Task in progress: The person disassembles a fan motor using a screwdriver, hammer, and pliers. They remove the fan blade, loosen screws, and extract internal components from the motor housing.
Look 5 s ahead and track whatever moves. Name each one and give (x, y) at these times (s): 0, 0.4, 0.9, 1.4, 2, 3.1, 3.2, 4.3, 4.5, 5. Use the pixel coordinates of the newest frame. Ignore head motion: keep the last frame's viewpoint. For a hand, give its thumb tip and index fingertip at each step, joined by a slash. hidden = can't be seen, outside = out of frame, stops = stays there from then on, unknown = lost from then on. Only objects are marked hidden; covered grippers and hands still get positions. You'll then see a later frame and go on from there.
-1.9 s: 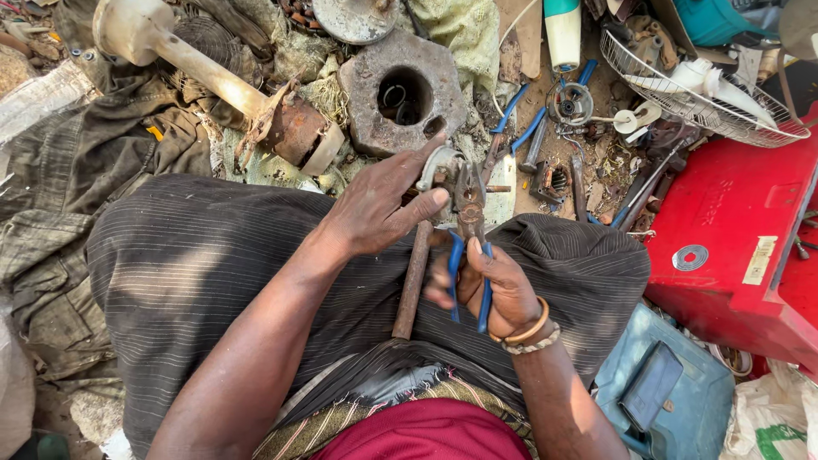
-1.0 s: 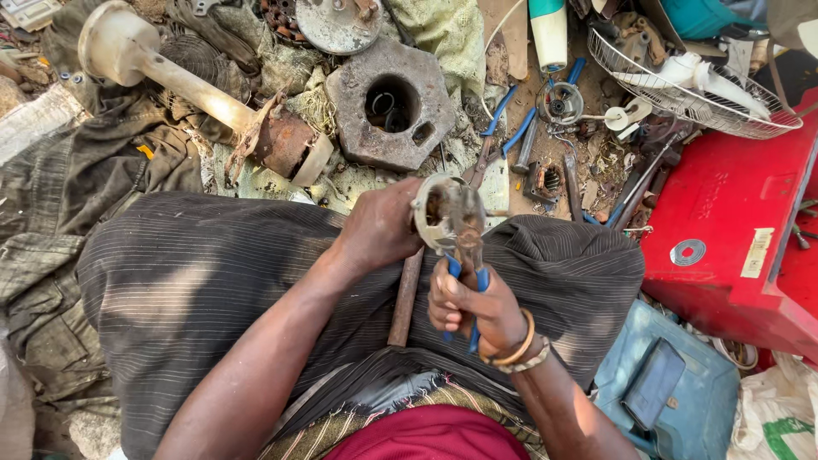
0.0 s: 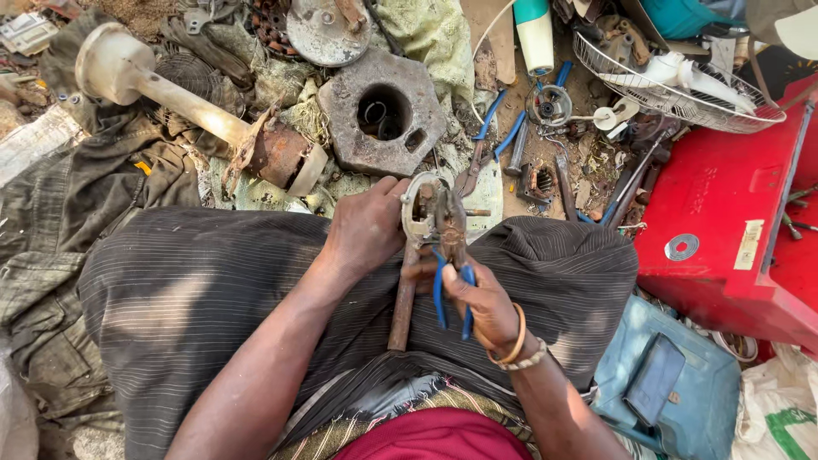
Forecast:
blue-handled pliers: (452, 248) (454, 250) (456, 249) (452, 244) (460, 253) (13, 308) (139, 285) (480, 189) stops
round metal motor end housing: (427, 208) (426, 207) (425, 219) (421, 218) (428, 222) (418, 171) (406, 163) (522, 146) (601, 133) (475, 153)
motor rotor with shaft: (428, 211) (426, 212) (410, 225) (419, 224) (415, 227) (414, 173) (401, 169) (404, 202) (399, 195) (61, 219)
left hand: (411, 217)/(414, 190) (409, 216)/(409, 192) (418, 249)/(419, 202) (423, 228)/(410, 208) (415, 245)/(431, 191) (406, 203)/(397, 170) (405, 199)/(397, 164) (411, 243)/(421, 210) (415, 228)/(411, 187) (113, 217)/(78, 206)
right hand: (450, 271)/(425, 253) (464, 255)/(422, 256) (455, 288)/(443, 286) (419, 278)/(432, 284) (463, 271)/(438, 296) (54, 351)/outside (79, 346)/outside (525, 180)/(536, 120) (667, 140)/(572, 104) (543, 141)/(464, 130)

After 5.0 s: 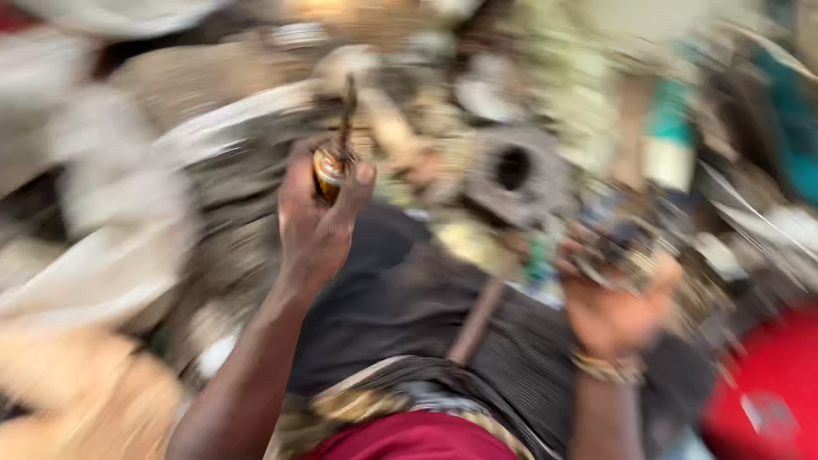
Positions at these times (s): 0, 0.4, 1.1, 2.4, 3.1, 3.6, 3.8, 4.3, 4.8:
round metal motor end housing: (616, 252) (601, 258) (521, 290) (550, 203) (550, 203) (550, 203) (550, 203) (566, 206) (585, 200)
motor rotor with shaft: (332, 166) outside hidden hidden hidden hidden hidden hidden hidden
steel punch: (635, 269) (635, 269) (635, 269) (635, 269) (642, 269) (556, 216) (506, 124) (576, 162) (580, 182)
green-handled screwdriver: (538, 253) (538, 253) (538, 253) (538, 253) (538, 253) (538, 253) (538, 253) (538, 253) (553, 268)
left hand: (361, 177)/(340, 164) (12, 158)/outside (501, 322)/(533, 251) (463, 173)/(444, 147) (478, 154)/(474, 144) (523, 229)/(549, 224) (506, 159)/(512, 158) (572, 194)/(571, 182) (576, 208)/(571, 202)
right hand: (687, 268)/(612, 230) (661, 266)/(601, 239) (542, 286)/(512, 275) (575, 231)/(570, 235) (632, 272)/(649, 280) (540, 238)/(573, 211) (505, 238)/(568, 200) (537, 250)/(583, 237) (533, 307)/(560, 301)

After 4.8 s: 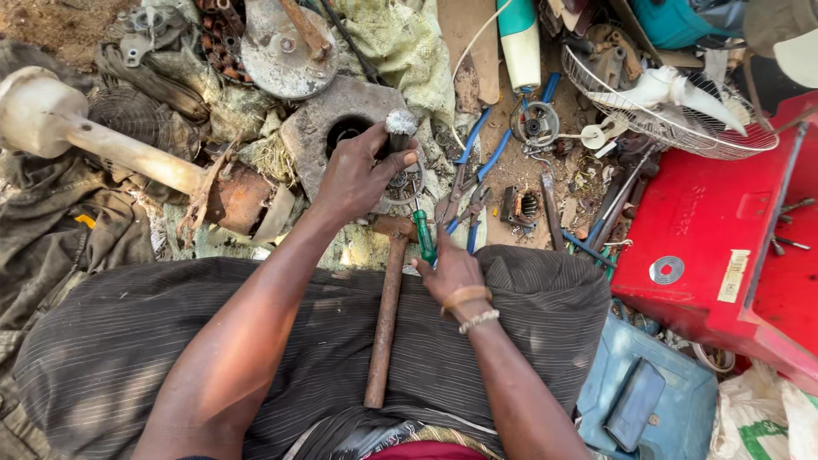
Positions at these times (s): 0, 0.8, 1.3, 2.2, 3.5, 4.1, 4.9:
steel punch: (400, 133) (410, 131) (419, 142) (419, 147) (398, 159) (393, 167) (420, 151)
rusty hammer: (387, 304) (404, 304) (431, 294) (515, 242) (603, 274) (470, 250) (650, 264)
green-handled screwdriver: (422, 225) (531, 166) stops
left hand: (414, 155)/(407, 145) (423, 150)/(419, 137) (428, 166)/(418, 142) (423, 171)/(418, 156) (403, 178)/(396, 162) (392, 181)/(394, 150) (421, 167)/(421, 144)
right hand: (425, 256)/(447, 233) (387, 302)/(412, 252) (422, 263)/(404, 262) (499, 258)/(509, 237) (571, 309)/(580, 264) (459, 271)/(471, 230) (615, 311)/(623, 265)

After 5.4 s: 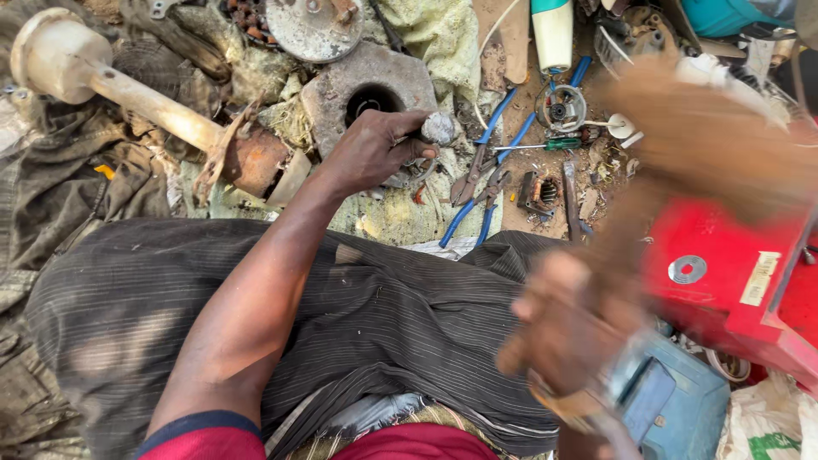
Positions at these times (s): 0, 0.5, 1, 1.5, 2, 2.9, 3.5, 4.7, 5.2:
round metal motor end housing: (409, 166) (409, 166) (409, 166) (409, 166) (409, 166) (409, 166) (409, 166) (409, 166) (426, 129)
steel punch: (433, 132) (424, 122) (421, 124) (423, 122) (425, 122) (426, 128) (377, 210) (329, 232) (329, 232)
rusty hammer: (626, 236) (636, 208) (638, 202) (623, 186) (502, 194) (474, 224) (424, 278) (423, 249) (403, 302)
left hand: (434, 151)/(441, 118) (423, 141)/(425, 125) (424, 141)/(420, 114) (421, 140)/(424, 110) (420, 143)/(419, 122) (423, 150)/(424, 127) (358, 214)/(367, 203) unknown
right hand: (503, 239)/(521, 195) (525, 240)/(532, 210) (505, 226)/(523, 192) (501, 226)/(537, 176) (461, 211)/(468, 184) (467, 225)/(467, 205) (416, 258)/(408, 248) (414, 244)/(415, 235) (403, 167)/(457, 111)

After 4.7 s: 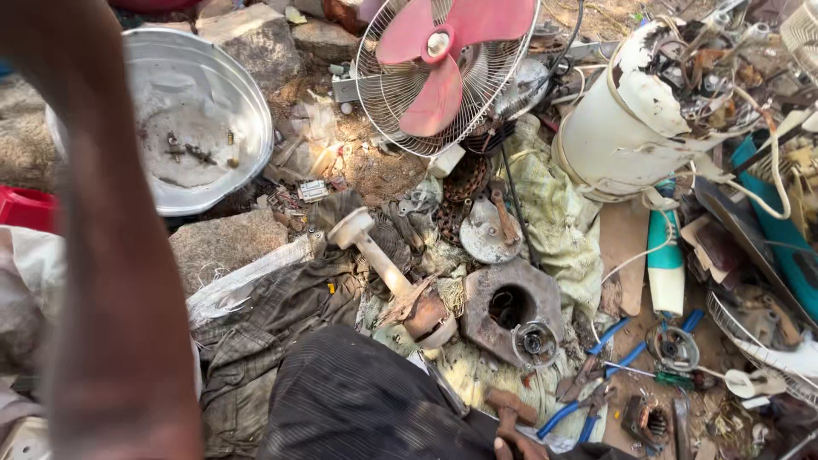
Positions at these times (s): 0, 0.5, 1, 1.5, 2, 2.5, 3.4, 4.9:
blue-handled pliers: (582, 409) (582, 409) (582, 409) (556, 407) (613, 408) (476, 432) (508, 377) (508, 404)
round metal motor end housing: (534, 342) (552, 334) (515, 329) (484, 305) (466, 296) (462, 298) (447, 313) (436, 290)
rusty hammer: (507, 434) outside stops
right hand: (495, 428)/(498, 420) (513, 351)/(568, 324) (468, 353)/(536, 318) (547, 397)/(600, 389) (596, 406)/(613, 382) (462, 450)/(447, 412) (507, 404)/(517, 366) (497, 399)/(490, 391)

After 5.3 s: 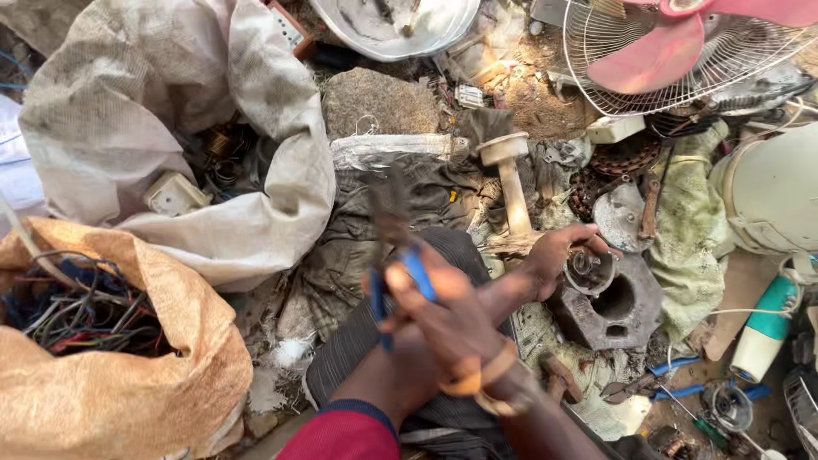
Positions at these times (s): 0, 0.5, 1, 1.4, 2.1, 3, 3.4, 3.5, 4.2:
blue-handled pliers: (396, 256) (385, 213) (588, 312) (671, 413) (662, 406) (568, 391) (565, 384) stops
round metal motor end housing: (589, 267) (581, 253) (553, 253) (520, 234) hidden hidden hidden hidden hidden
round metal motor bearing bracket: (729, 406) (729, 406) (729, 406) (729, 406) (729, 406) (729, 406) (729, 406) (801, 435) (697, 330)
left hand: (590, 223)/(602, 246) (567, 219)/(582, 243) (532, 210)/(567, 226) (484, 183)/(541, 194) outside (572, 249)/(577, 221) (558, 235)/(560, 211) (557, 227)/(559, 206) (570, 230)/(574, 214)
right hand: (395, 273)/(386, 247) (381, 240)/(379, 196) (587, 350)/(592, 312) (666, 407)/(676, 392) (646, 395)/(660, 383) (580, 392)/(592, 384) (709, 436)/(741, 448) (695, 433)/(725, 446) (620, 346)/(631, 338)

